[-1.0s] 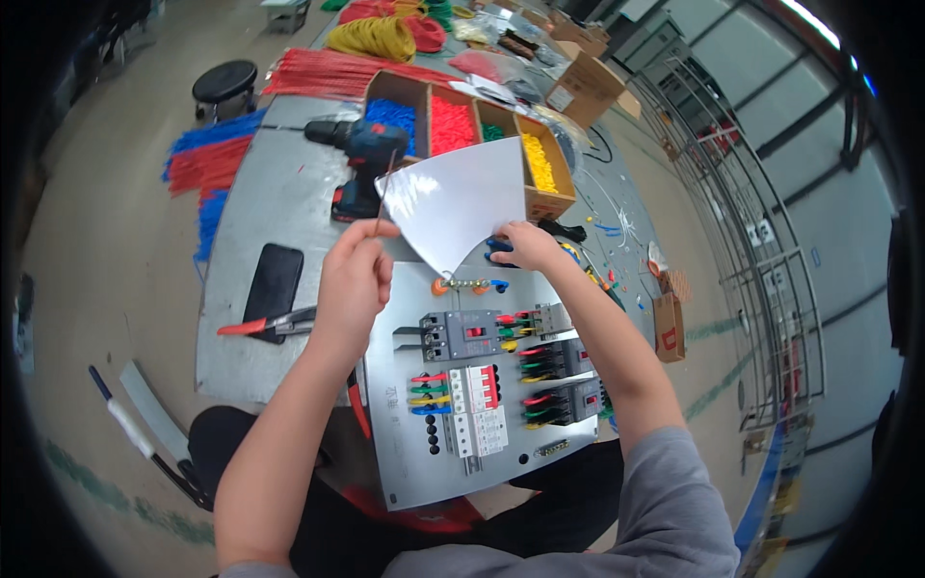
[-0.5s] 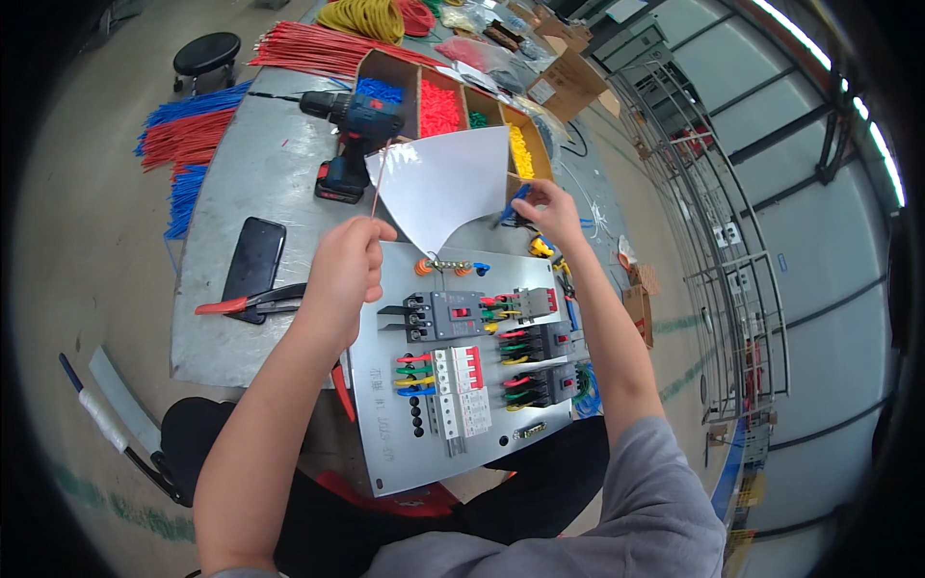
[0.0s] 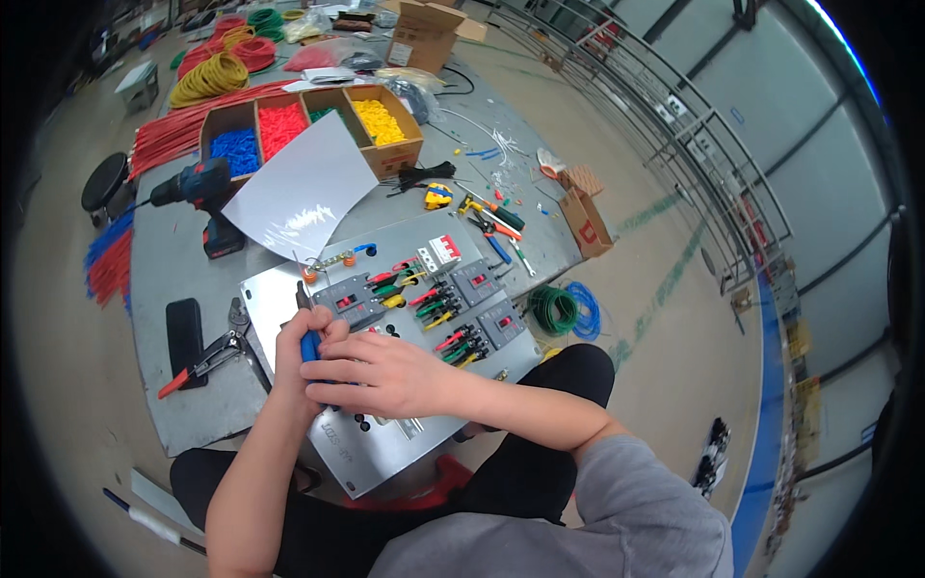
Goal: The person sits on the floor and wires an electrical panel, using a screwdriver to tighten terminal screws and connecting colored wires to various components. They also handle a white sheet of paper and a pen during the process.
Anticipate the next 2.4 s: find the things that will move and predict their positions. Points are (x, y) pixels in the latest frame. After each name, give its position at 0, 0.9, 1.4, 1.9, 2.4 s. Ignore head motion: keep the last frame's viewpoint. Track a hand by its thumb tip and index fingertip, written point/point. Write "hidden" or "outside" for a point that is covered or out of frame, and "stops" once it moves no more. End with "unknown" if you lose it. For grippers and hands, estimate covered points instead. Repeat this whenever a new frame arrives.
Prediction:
blue-handled pliers: (308, 332) (242, 355) (237, 361) (235, 356) (235, 350)
short thin reddish wire: (299, 272) (226, 303) (194, 319) (207, 296) (221, 295)
left hand: (318, 305)/(317, 322) (240, 334)/(234, 330) (235, 342)/(225, 344) (237, 339)/(226, 332) (241, 358)/(235, 337)
right hand: (352, 400)/(320, 388) (599, 394)/(589, 378) (599, 399)/(579, 386) (593, 391)/(576, 378) (588, 382)/(571, 369)

